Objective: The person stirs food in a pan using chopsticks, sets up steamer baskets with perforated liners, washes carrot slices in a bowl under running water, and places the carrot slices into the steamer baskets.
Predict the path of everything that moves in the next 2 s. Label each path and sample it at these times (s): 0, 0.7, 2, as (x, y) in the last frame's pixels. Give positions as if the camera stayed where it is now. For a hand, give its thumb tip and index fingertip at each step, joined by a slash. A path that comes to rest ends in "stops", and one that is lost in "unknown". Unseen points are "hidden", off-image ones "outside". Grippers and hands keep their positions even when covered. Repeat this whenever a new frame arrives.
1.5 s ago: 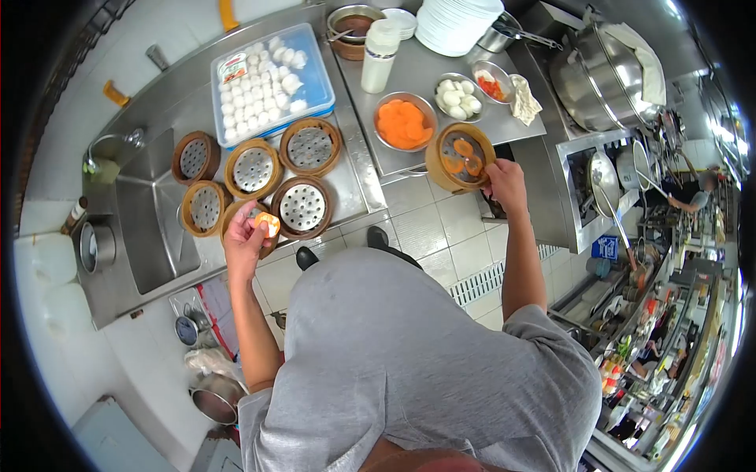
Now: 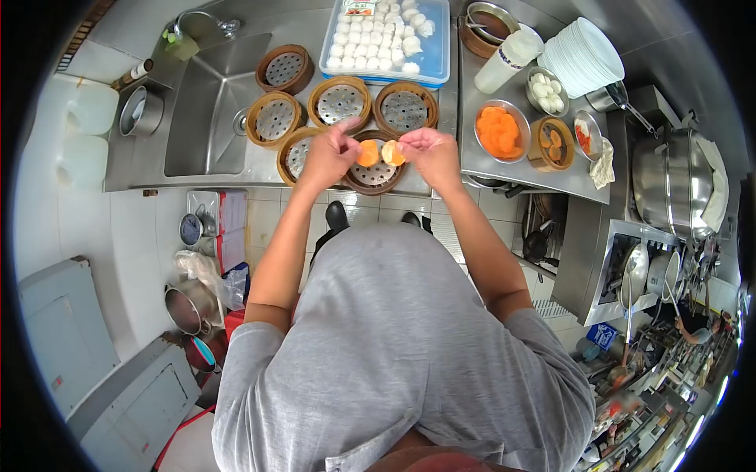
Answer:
small stack of carrot slices: (367, 153) hidden (352, 151)
carrot slice: (393, 152) (374, 154) (374, 154)
right hand: (397, 145)/(400, 143) (434, 132)/(439, 130) (391, 154)/(391, 150)

